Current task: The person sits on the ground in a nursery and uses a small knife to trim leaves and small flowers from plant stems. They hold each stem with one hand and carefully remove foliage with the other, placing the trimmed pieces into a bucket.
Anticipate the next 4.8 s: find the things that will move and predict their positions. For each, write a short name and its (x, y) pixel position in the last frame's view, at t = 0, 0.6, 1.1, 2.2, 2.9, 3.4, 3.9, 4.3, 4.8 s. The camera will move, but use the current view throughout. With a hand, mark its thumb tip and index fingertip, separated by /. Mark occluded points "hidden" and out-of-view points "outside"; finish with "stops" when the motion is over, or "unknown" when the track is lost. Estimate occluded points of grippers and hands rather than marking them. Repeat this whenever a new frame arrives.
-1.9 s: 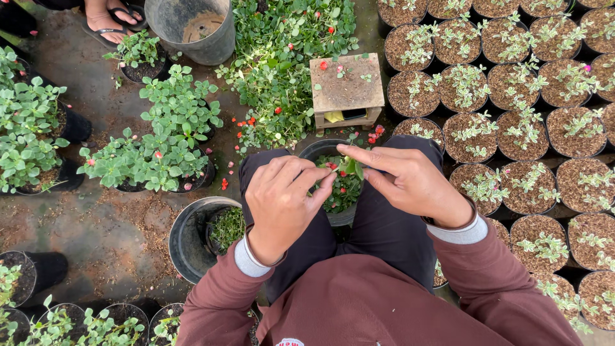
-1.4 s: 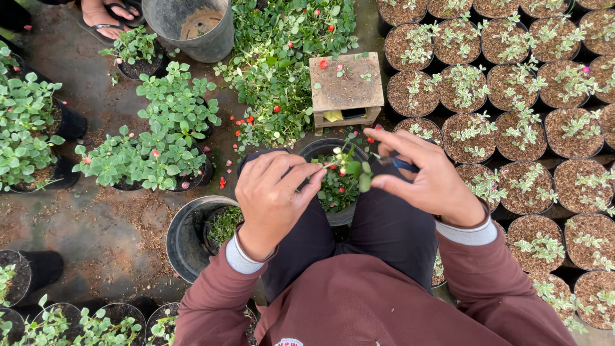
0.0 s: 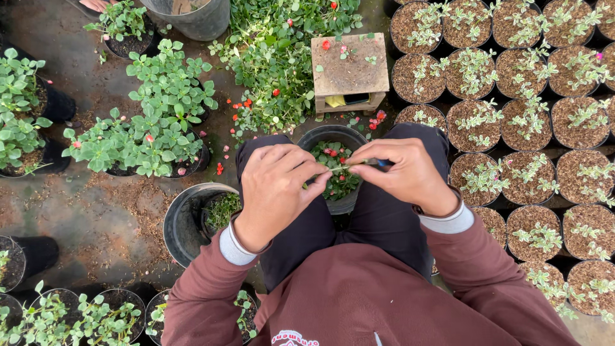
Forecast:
plant cutting with small buds: (339, 169) (339, 141) (348, 145) (347, 148) (334, 138) (336, 146) (340, 150) stops
small blue-handled knife: (377, 163) hidden hidden hidden (360, 139) hidden hidden hidden (381, 160)
left hand: (325, 175)/(320, 170) (329, 159)/(326, 157) (336, 157)/(322, 164) (338, 161)/(328, 169) (327, 160)/(321, 160) (327, 164)/(325, 171) (331, 170)/(327, 177) (329, 170)/(324, 177) (335, 175)/(328, 182)
right hand: (357, 168)/(354, 159) (368, 171)/(360, 143) (359, 170)/(350, 154) (363, 170)/(353, 150) (370, 174)/(362, 145) (366, 172)/(354, 143) (361, 171)/(349, 150) (366, 167)/(354, 146) (352, 161)/(355, 148)

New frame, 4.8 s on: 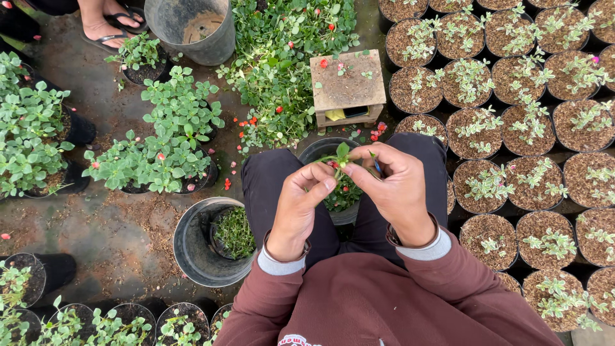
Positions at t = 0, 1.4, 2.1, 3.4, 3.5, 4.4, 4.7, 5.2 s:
plant cutting with small buds: (339, 161) (332, 165) (335, 182) (335, 185) (334, 182) (344, 168) (319, 152) (331, 156)
small blue-handled knife: (377, 167) hidden hidden (379, 174) (391, 166) (397, 146) hidden hidden
left hand: (332, 183)/(326, 190) (321, 179)/(312, 179) (327, 192)/(318, 188) (328, 192)/(320, 187) (325, 191)/(317, 187) (319, 184)/(314, 178) (308, 175)/(313, 174) (315, 178)/(324, 182)
right hand: (348, 169)/(351, 157) (362, 180)/(353, 154) (364, 179)/(347, 166) (351, 182)/(347, 169) (362, 173)/(360, 165) (367, 158)/(367, 148) (394, 133)/(392, 97) (346, 184)/(332, 167)

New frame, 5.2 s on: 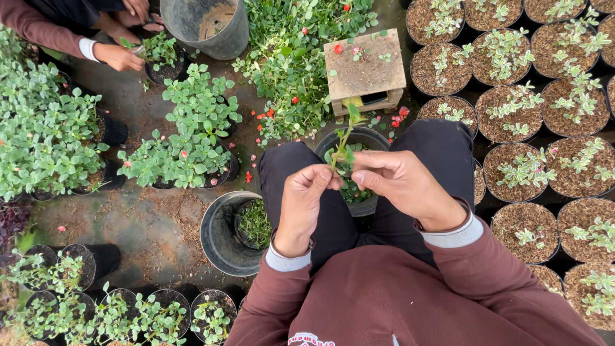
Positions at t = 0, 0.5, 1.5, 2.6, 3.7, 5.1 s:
plant cutting with small buds: (342, 146) (356, 152) (356, 166) (343, 153) (238, 176) (212, 218)
small blue-handled knife: hidden hidden hidden hidden (381, 164) (370, 155)
left hand: (326, 170)/(336, 174) (338, 177)/(346, 177) (353, 180)/(348, 172) (341, 174)/(336, 164) (249, 197)/(242, 194) (225, 230)/(222, 226)
right hand: (358, 176)/(343, 158) (366, 172)/(349, 162) (368, 185)/(360, 177) (367, 176)/(350, 155) (371, 170)/(378, 162) (354, 163)/(363, 163)

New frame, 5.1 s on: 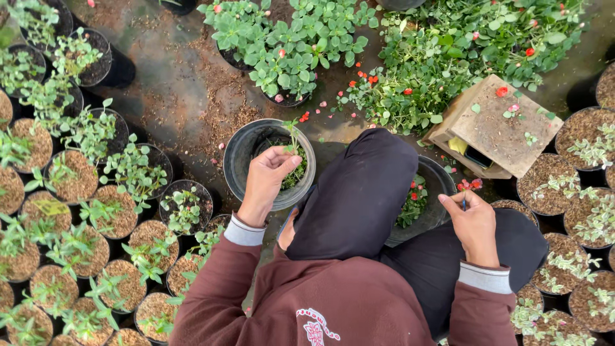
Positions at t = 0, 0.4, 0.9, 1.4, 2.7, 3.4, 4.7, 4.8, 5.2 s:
plant cutting with small buds: (293, 137) (282, 147) hidden hidden hidden hidden hidden hidden hidden
small blue-handled knife: (464, 204) (468, 191) (553, 235) hidden hidden hidden outside outside outside
plant cutting with broad green leaves: hidden hidden hidden hidden hidden hidden outside outside (593, 187)
left hand: (296, 159)/(295, 151) (286, 163)/(282, 155) (303, 165)/(294, 152) (404, 114)/(405, 113) (403, 118)/(407, 113) (413, 123)/(430, 109) outside (582, 218)/(589, 201) (536, 220)/(546, 208)
right hand: (442, 197)/(449, 204) (451, 182)/(452, 192) (528, 211)/(533, 214) (555, 227)/(551, 232) (541, 216)/(540, 218) (555, 230)/(553, 230) outside outside (607, 202)/outside

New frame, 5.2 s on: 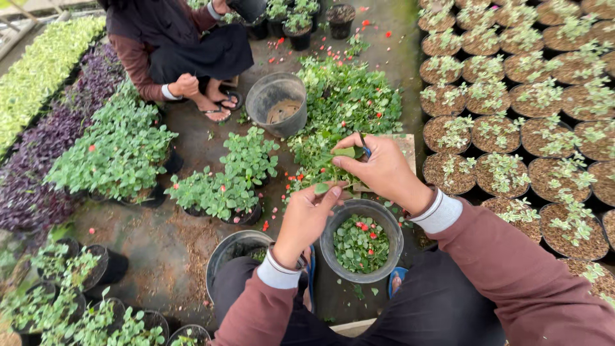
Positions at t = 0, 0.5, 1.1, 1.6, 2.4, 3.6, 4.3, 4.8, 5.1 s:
small blue-handled knife: (364, 147) (390, 141) hidden hidden hidden hidden hidden (380, 210) (373, 205)
plant cutting with broad green leaves: (336, 161) (335, 150) (319, 161) (324, 171) (326, 171) (348, 178) (346, 171) (320, 162) (333, 158)
left hand: (338, 192)/(345, 185) (335, 178)/(335, 166) (323, 180)/(320, 174) (328, 184)/(324, 174) (336, 183)/(335, 180) (343, 197)/(344, 191) (339, 191)/(340, 187) (323, 183)/(323, 180) (327, 182)/(324, 176)
right hand: (338, 162)/(339, 153) (359, 151)/(362, 128) (369, 185)/(370, 171) (362, 198)/(355, 185) (357, 197)/(350, 182) (366, 197)/(354, 183) (380, 191)/(367, 177) (360, 221)/(363, 209) (361, 192)/(354, 175)

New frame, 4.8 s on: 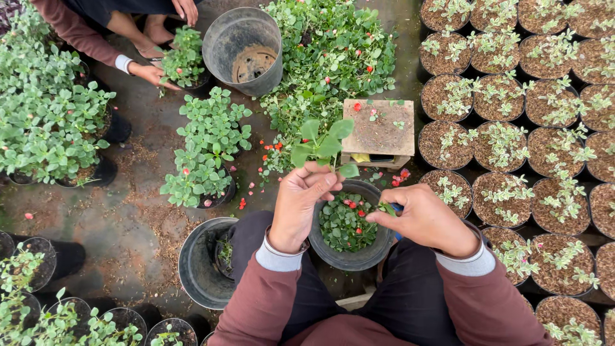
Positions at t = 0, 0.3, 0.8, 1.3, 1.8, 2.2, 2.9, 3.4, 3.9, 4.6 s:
small blue-handled knife: (395, 207) (388, 202) (376, 195) (363, 186) (392, 202) (408, 184) (383, 186) (367, 188) (380, 186) hidden
plant cutting with broad green leaves: (325, 149) (342, 146) (353, 153) (348, 148) (348, 147) (364, 158) (350, 149) (359, 160) stops
left hand: (329, 177)/(328, 170) (335, 178)/(330, 167) (344, 185)/(344, 171) (339, 186)/(342, 173) (337, 181)/(342, 174) (351, 189)/(354, 184) (338, 183)/(345, 174) (344, 193)/(353, 184) stops
right hand: (372, 219)/(374, 203) (378, 193)/(368, 167) (372, 192)/(355, 174) (373, 201)/(360, 180) (373, 206)/(372, 188) (382, 176)/(386, 167) (400, 182)/(383, 162) (390, 199)/(366, 179) (393, 197)/(377, 189) (387, 202)/(369, 178)

